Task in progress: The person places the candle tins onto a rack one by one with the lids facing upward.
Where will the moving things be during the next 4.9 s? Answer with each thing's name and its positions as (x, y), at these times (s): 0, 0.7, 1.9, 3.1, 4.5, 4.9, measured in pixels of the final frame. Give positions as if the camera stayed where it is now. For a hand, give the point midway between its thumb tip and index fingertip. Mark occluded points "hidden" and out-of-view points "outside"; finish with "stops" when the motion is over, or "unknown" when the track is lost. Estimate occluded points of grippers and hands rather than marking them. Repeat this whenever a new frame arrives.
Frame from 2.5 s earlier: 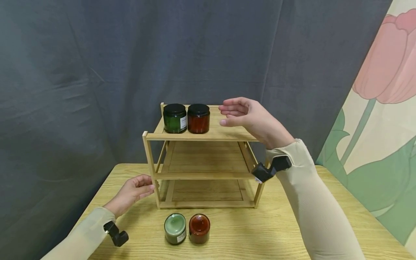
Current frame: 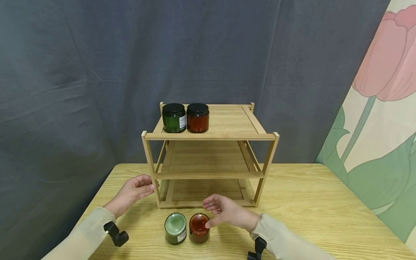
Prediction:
right hand: (209, 213) (207, 221) (205, 226) (205, 228) (207, 221) (207, 222)

